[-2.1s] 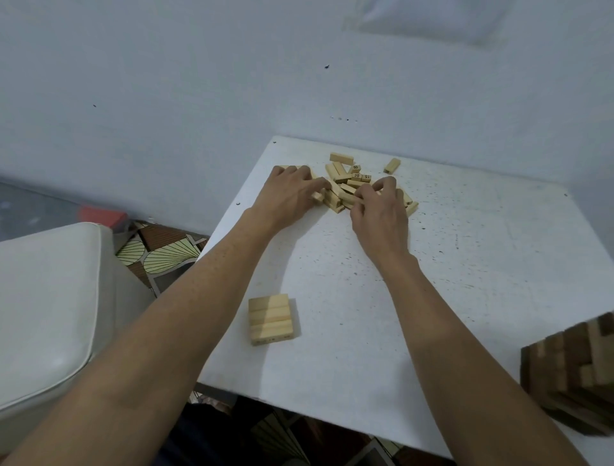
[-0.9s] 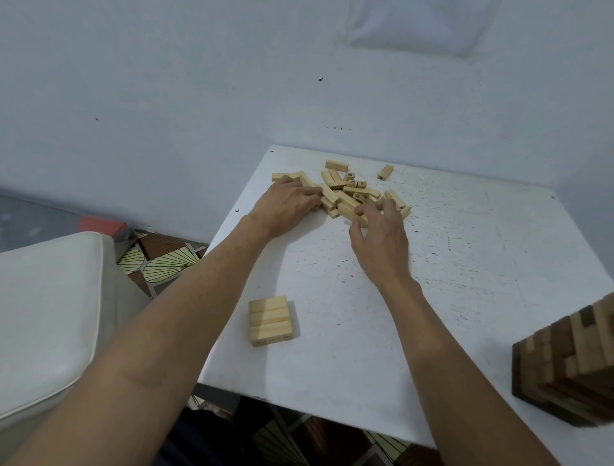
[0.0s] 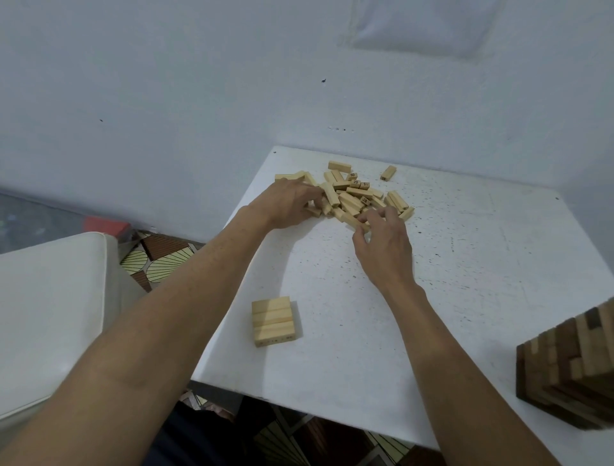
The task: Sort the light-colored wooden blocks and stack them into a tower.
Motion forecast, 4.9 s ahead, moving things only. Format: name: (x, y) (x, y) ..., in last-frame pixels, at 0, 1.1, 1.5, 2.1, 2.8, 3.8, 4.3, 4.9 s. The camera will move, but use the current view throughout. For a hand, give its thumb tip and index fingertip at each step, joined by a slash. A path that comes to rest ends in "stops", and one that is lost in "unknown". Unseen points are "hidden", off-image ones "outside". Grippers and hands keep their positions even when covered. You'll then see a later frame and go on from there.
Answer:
light wooden block: (354, 222) (369, 277) (360, 280) (371, 297) (399, 330) (404, 346) (394, 349) (288, 317)
light wooden block: (314, 209) (361, 265) (349, 270) (365, 290) (388, 331) (391, 344) (380, 348) (274, 320)
light wooden block: (326, 206) (326, 206) (343, 220) (358, 285) (377, 330) (378, 342) (365, 346) (259, 322)
left hand: (313, 212)/(317, 207) (350, 262)/(355, 261) (325, 229)/(343, 224) (362, 302)/(367, 285) (382, 346)/(385, 309) (383, 360)/(398, 302) (374, 364)/(389, 295) (274, 341)/(269, 269)
right hand: (361, 227)/(362, 219) (376, 278)/(372, 265) (364, 272)/(355, 262) (377, 310)/(376, 297) (406, 339)/(394, 330) (392, 367)/(395, 317) (383, 375)/(381, 314) (280, 343)/(269, 284)

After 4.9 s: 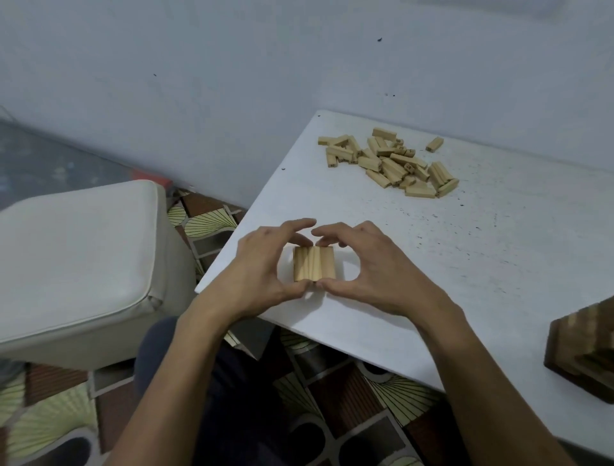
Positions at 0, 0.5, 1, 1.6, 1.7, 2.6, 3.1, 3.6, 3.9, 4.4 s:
left hand: (313, 282)/(315, 217) (312, 279)/(312, 218) (313, 285)/(309, 218) (310, 284)/(306, 217) (310, 283)/(306, 216) (265, 252)/(272, 230) (280, 248)/(286, 236) (288, 255)/(289, 234) (305, 255)/(272, 215) (313, 286)/(294, 210)
right hand: (319, 284)/(313, 231) (318, 278)/(311, 230) (316, 284)/(312, 225) (319, 282)/(312, 243) (318, 284)/(312, 243) (356, 247)/(346, 224) (345, 244)/(335, 230) (339, 251)/(332, 230) (331, 249)/(341, 217) (319, 287)/(315, 222)

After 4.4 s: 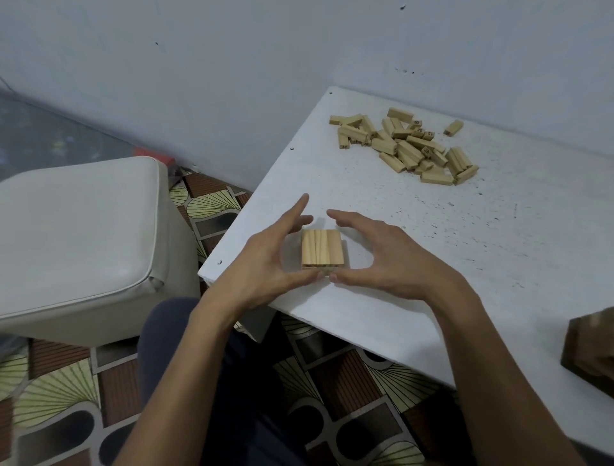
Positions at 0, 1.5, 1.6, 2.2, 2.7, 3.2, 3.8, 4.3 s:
light wooden block: (384, 146) (383, 143) (384, 144) (388, 152) (440, 236) (458, 271) (453, 274) (448, 279)
light wooden block: (353, 134) (354, 131) (354, 132) (349, 131) (427, 191) (447, 246) (430, 255) (444, 260)
light wooden block: (343, 140) hidden hidden (336, 131) (411, 185) (434, 249) (425, 245) (436, 261)
left hand: (323, 273)/(305, 193) (353, 142)/(356, 120) (354, 141)/(354, 125) (345, 139)/(351, 132) (422, 192)/(423, 189) (442, 244)/(436, 246) (415, 241)/(412, 232) (437, 262)/(430, 258)
right hand: (329, 275)/(327, 206) (398, 152)/(401, 156) (403, 152)/(400, 154) (399, 164)/(401, 160) (452, 241)/(457, 241) (479, 270)/(471, 257) (461, 271)/(457, 257) (453, 273)/(450, 265)

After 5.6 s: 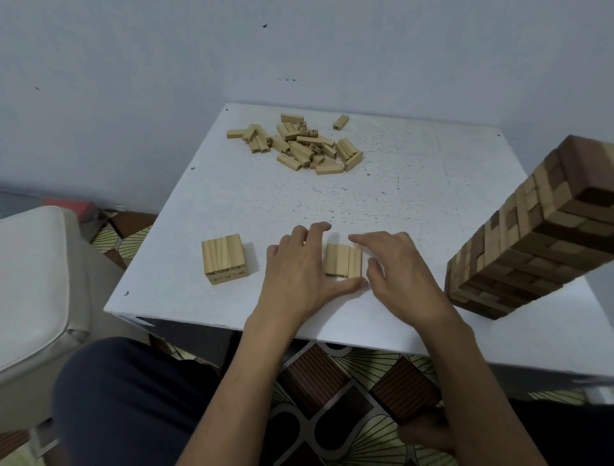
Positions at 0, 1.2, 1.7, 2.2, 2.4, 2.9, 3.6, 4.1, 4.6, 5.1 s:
light wooden block: (355, 262) (337, 270) (336, 271) (337, 270) (336, 270) (336, 270) (336, 271) (302, 247) (224, 254) (223, 259)
light wooden block: (342, 260) (337, 260) (337, 259) (337, 258) (336, 259) (337, 259) (337, 259) (301, 235) (221, 242) (219, 248)
light wooden block: (331, 258) (337, 250) (337, 248) (337, 249) (336, 249) (337, 248) (337, 249) (300, 223) (219, 231) (217, 238)
left hand: (368, 279)/(328, 221) (325, 271)/(334, 217) (327, 268)/(331, 219) (329, 268)/(328, 218) (329, 268)/(330, 216) (330, 269)/(330, 218) (328, 270)/(331, 218) (293, 251)/(294, 183) (222, 262)/(203, 193) (213, 271)/(203, 204)
right hand: (373, 259)/(351, 234) (348, 274)/(352, 239) (350, 275)/(351, 246) (350, 275)/(350, 252) (348, 275)/(349, 251) (347, 273)/(351, 237) (347, 273)/(347, 237) (312, 252)/(307, 206) (231, 257)/(227, 211) (232, 261)/(225, 218)

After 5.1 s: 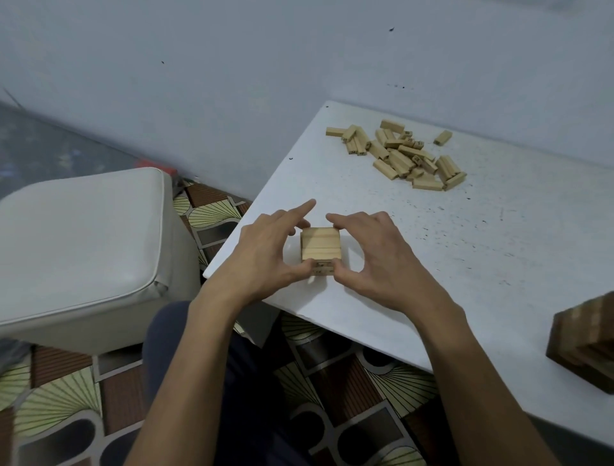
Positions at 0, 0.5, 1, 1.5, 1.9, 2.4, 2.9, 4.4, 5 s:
left hand: (316, 264)/(314, 197) (274, 218)/(276, 205) (292, 229)/(298, 216) unknown
right hand: (334, 259)/(329, 214) (354, 222)/(353, 206) (347, 227)/(338, 215) (345, 230)/(339, 214) (344, 229)/(345, 210) (327, 274)/(325, 206) (327, 276)/(321, 230) (326, 273)/(322, 239) (366, 197)/(358, 186)

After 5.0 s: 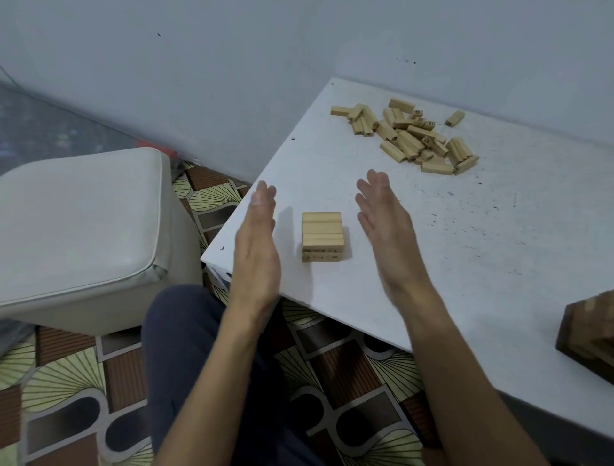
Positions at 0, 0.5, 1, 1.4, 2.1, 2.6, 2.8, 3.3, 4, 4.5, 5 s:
light wooden block: (370, 119) (370, 119) (370, 119) (370, 119) (370, 119) (370, 119) (370, 119) (370, 118) (369, 121) (372, 119) (423, 167)
light wooden block: hidden hidden hidden hidden hidden hidden hidden hidden (424, 146) (434, 144) (457, 213)
light wooden block: (437, 167) (437, 167) (437, 167) (437, 167) (437, 167) hidden hidden hidden hidden hidden (441, 237)
left hand: (259, 189)/(266, 179) (290, 208)/(292, 198) (305, 218)/(300, 201) (305, 217)/(302, 201) (324, 169)/(325, 154) (373, 118)/(380, 98) (377, 114)/(381, 105) (368, 119)/(366, 113) (366, 125)/(367, 124) (373, 126)/(376, 127) (420, 174)/(428, 169)
right hand: (374, 179)/(364, 168) (358, 209)/(344, 197) (354, 210)/(340, 202) (354, 211)/(339, 203) (395, 168)/(390, 161) (404, 150)/(415, 133) (412, 150)/(419, 140) (434, 151)/(430, 147) (437, 158)/(434, 150) (443, 151)/(444, 144) (457, 223)/(456, 217)

